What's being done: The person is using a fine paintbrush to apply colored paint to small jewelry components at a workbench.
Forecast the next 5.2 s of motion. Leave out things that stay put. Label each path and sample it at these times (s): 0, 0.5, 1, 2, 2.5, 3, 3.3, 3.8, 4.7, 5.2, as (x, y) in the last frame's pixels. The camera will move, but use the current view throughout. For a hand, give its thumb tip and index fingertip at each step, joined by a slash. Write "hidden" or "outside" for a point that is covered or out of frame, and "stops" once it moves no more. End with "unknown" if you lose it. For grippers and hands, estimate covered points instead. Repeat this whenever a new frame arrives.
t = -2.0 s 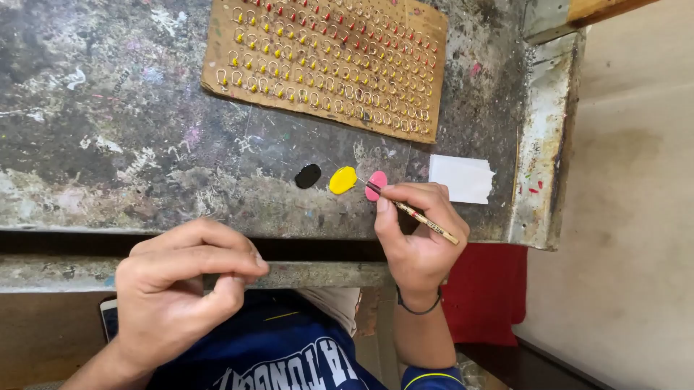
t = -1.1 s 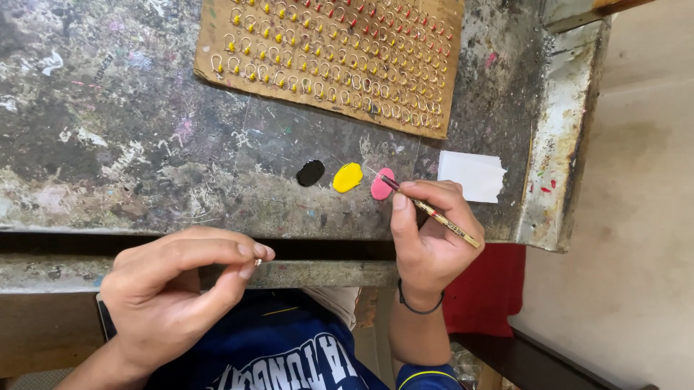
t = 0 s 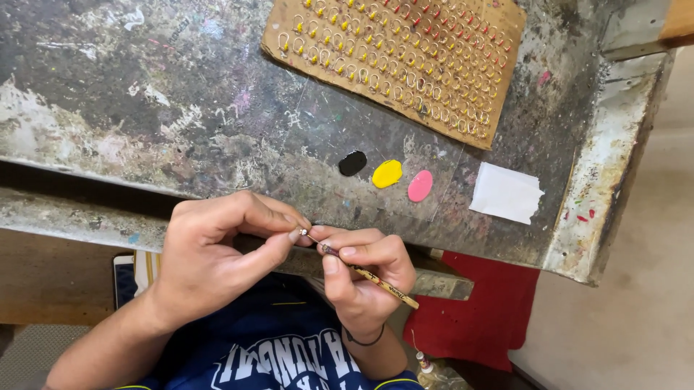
fine paintbrush with patterned gold handle: (365, 274) (364, 273) (363, 273) (363, 273) (363, 273) (465, 251) (457, 221) (458, 220) (361, 276) (363, 277)
right hand: (329, 254)/(350, 259) (326, 253)/(346, 258) (325, 252)/(346, 258) (325, 254)/(347, 259) (327, 256)/(345, 259) (437, 217)/(443, 215) (425, 192)/(429, 195) (430, 193)/(433, 195) (325, 261)/(344, 265) (331, 262)/(350, 262)

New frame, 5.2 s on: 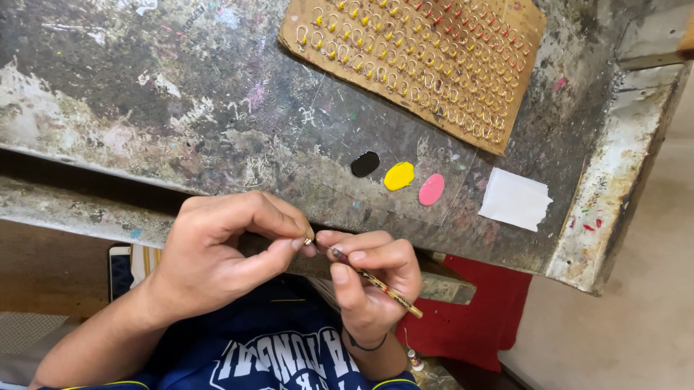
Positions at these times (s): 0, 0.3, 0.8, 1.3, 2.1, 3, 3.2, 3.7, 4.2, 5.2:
fine paintbrush with patterned gold handle: (371, 280) (527, 288) (529, 265) (498, 259) (490, 235) (378, 279) (377, 276) (375, 277) stops
folded white tissue: (515, 199) (515, 199) (526, 187) stops
right hand: (339, 263)/(358, 263) (523, 244)/(528, 258) (526, 245)/(534, 245) (476, 231)/(477, 232) (465, 210)/(470, 210) (345, 257)/(362, 263) (344, 255)/(359, 261) (340, 256)/(357, 261) stops

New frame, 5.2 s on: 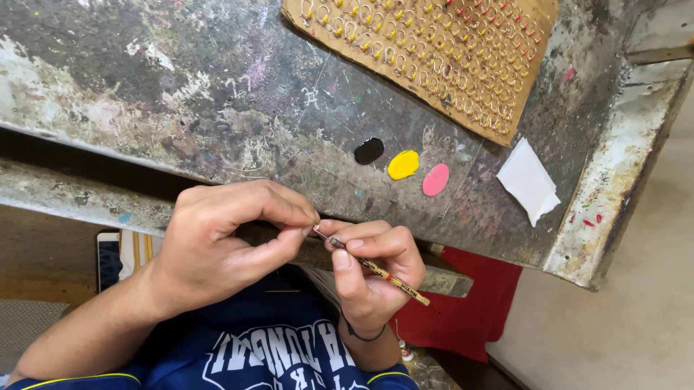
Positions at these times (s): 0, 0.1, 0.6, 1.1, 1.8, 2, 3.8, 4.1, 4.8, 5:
fine paintbrush with patterned gold handle: (374, 268) (374, 268) (376, 267) (376, 267) (373, 269) (393, 286) (531, 310) (544, 313) (517, 317) (520, 320)
right hand: (340, 248)/(357, 252) (341, 246)/(358, 251) (340, 246)/(357, 251) (342, 245)/(357, 249) (339, 251)/(353, 253) (366, 266)/(387, 264) (529, 283)/(527, 285) (542, 288)/(542, 289) (514, 296)/(514, 295) (517, 298)/(518, 297)

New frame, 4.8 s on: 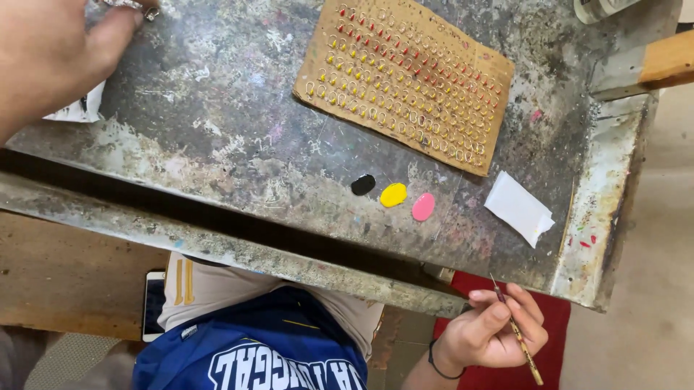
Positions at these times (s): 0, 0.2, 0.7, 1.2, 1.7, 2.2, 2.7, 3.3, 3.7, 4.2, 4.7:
fine paintbrush with patterned gold handle: (515, 328) (518, 331) (519, 328) (514, 323) (450, 234) (445, 230) (466, 271) (361, 285) stops
small metal jewelry piece: hidden (159, 18) (204, 92) (254, 172) (309, 260) (312, 251) (307, 249) stops
left hand: (140, 10)/outside (155, 12)/(103, 56) unknown
right hand: (509, 306)/(512, 308) (512, 308)/(516, 309) (513, 306)/(516, 307) (496, 298)/(501, 297) (426, 215)/(429, 215) (423, 211)/(426, 212) (435, 245)/(443, 245) (334, 268)/(350, 273) stops

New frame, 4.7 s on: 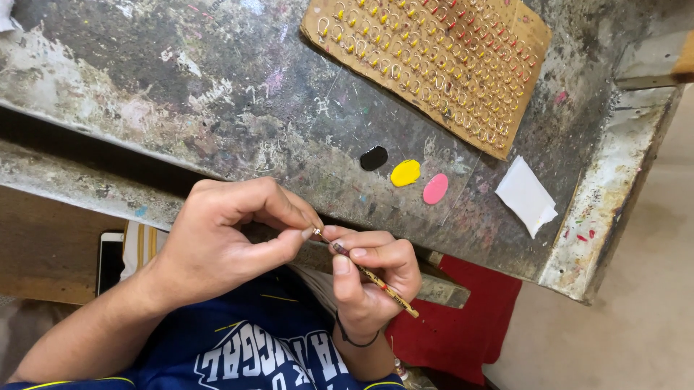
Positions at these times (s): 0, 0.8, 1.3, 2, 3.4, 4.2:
fine paintbrush with patterned gold handle: (371, 276) (370, 277) (371, 277) (373, 275) (489, 245) (480, 242)
small metal jewelry piece: (317, 231) (316, 231) (317, 235) (318, 233) (308, 248) (308, 248)
left hand: (308, 228)/(301, 236) (308, 228)/(302, 236) (308, 231)/(304, 239) (311, 232)/(304, 238) (303, 246)/(295, 249) (301, 244)/(296, 247)
right hand: (341, 253)/(359, 260) (340, 254)/(358, 260) (340, 255)/(358, 260) (344, 256)/(363, 259) (468, 220)/(472, 224) (459, 217)/(463, 222)

